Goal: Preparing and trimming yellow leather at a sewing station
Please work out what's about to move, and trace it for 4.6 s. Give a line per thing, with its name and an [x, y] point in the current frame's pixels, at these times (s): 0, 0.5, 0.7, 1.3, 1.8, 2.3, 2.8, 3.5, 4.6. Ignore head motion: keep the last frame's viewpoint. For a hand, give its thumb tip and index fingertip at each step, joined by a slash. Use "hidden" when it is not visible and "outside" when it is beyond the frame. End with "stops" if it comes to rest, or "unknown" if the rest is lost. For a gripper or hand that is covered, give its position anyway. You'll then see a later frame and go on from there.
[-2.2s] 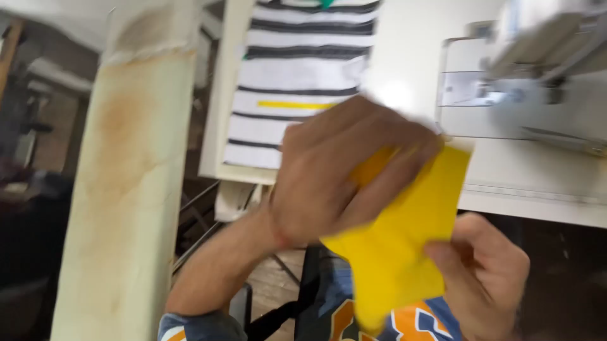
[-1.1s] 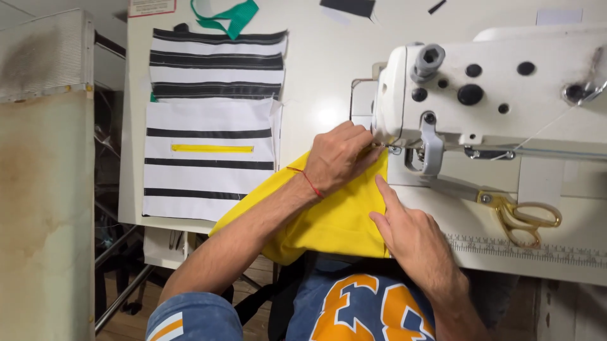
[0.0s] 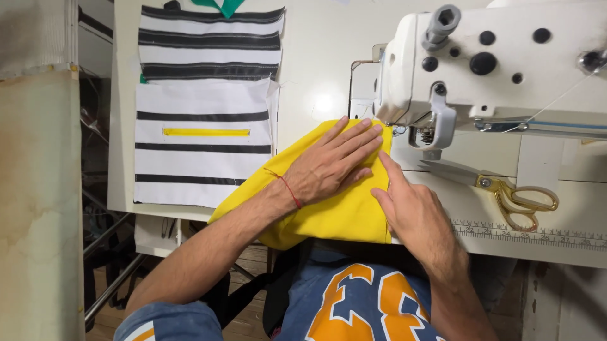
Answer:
yellow fabric piece: [315, 194] [312, 190] [313, 190] [313, 190] [311, 191] [319, 201] [326, 208] [323, 208] [328, 201]
left hand: [371, 170]/[384, 138] [372, 164]/[389, 138] [372, 163]/[390, 136] [371, 162]/[391, 137] [372, 163]/[389, 135] [378, 165]/[394, 134] [378, 167]/[391, 141] [362, 134]/[363, 106] [369, 134]/[364, 125]
right hand: [380, 190]/[384, 153] [377, 187]/[383, 152] [377, 185]/[384, 150] [374, 184]/[383, 150] [370, 200]/[388, 158] [368, 269]/[401, 239] [366, 281]/[373, 268] [370, 275]/[374, 282] [388, 267]/[398, 259]

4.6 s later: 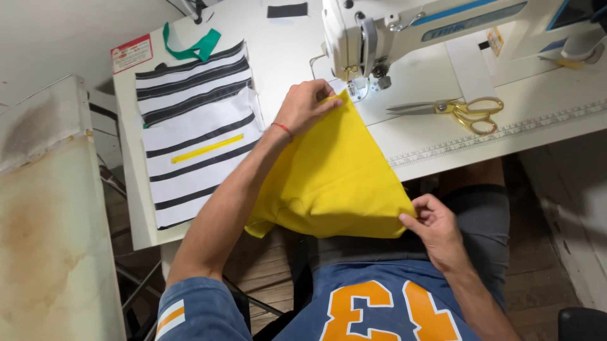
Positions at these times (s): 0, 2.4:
yellow fabric piece: [327, 175] [403, 123]
left hand: [339, 104]/[333, 101] [217, 106]/[215, 101]
right hand: [401, 216]/[406, 207] outside

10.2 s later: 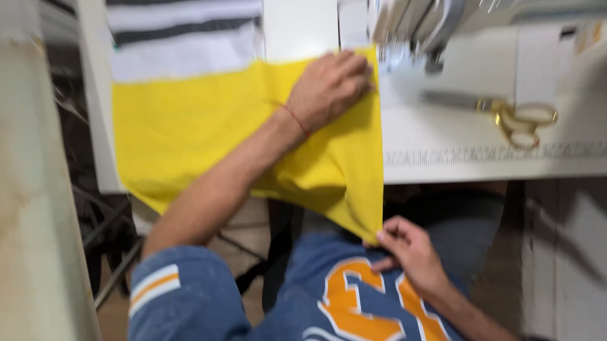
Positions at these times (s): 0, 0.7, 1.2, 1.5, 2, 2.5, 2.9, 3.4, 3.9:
left hand: [373, 87]/[361, 78] [374, 102]/[370, 64] [374, 103]/[369, 64] [373, 104]/[368, 64] [374, 107]/[372, 76] [378, 101]/[378, 69] [377, 95]/[377, 68] stops
right hand: [379, 236]/[382, 239] [380, 241]/[382, 233] [381, 242]/[384, 237] [381, 245]/[386, 241] [381, 249]/[385, 246] [387, 242]/[391, 240] [388, 239]/[392, 237] stops

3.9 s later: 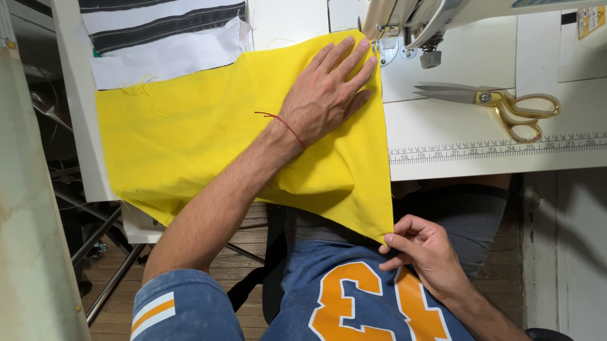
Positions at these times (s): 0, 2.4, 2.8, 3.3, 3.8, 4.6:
yellow fabric piece: [254, 133] [244, 138] [248, 128] [250, 127] [249, 130] [240, 145]
left hand: [371, 90]/[373, 60] [370, 117]/[378, 68] [371, 108]/[379, 61] [373, 143]/[380, 109] [368, 231]/[374, 196] [305, 216]/[308, 208]
right hand: [387, 238]/[391, 236] [542, 146]/[565, 129] [393, 206]/[397, 183] [373, 193]/[372, 184] [388, 209]/[371, 201] [378, 205]/[380, 203]

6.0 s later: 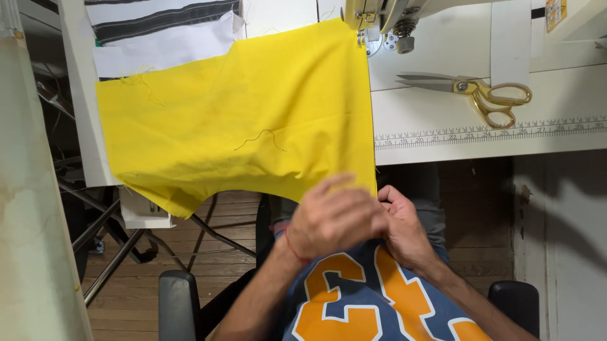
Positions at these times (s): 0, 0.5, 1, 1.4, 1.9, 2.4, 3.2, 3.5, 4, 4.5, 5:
yellow fabric piece: [247, 118] [244, 120] [244, 118] [251, 108] [249, 93] [248, 88] [238, 89] [238, 87] [238, 79] [239, 60] [236, 58]
left hand: [379, 216]/[380, 201] [360, 128]/[353, 97] [361, 127]/[351, 93] [364, 113]/[350, 83] [362, 87]/[348, 61] [362, 84]/[346, 58] [360, 88]/[344, 55] [361, 92]/[346, 47] [366, 93]/[356, 12] [365, 66]/outside [370, 102]/[362, 12]
right hand: [369, 201]/[372, 208] [366, 201]/[370, 210] [366, 201]/[374, 213] [371, 186]/[375, 193] [371, 169]/[367, 185] [376, 173]/[392, 174] [383, 161]/[377, 168] [376, 165]/[374, 165] [379, 154]/[377, 156] [362, 150]/[379, 138] [357, 147]/[372, 122]

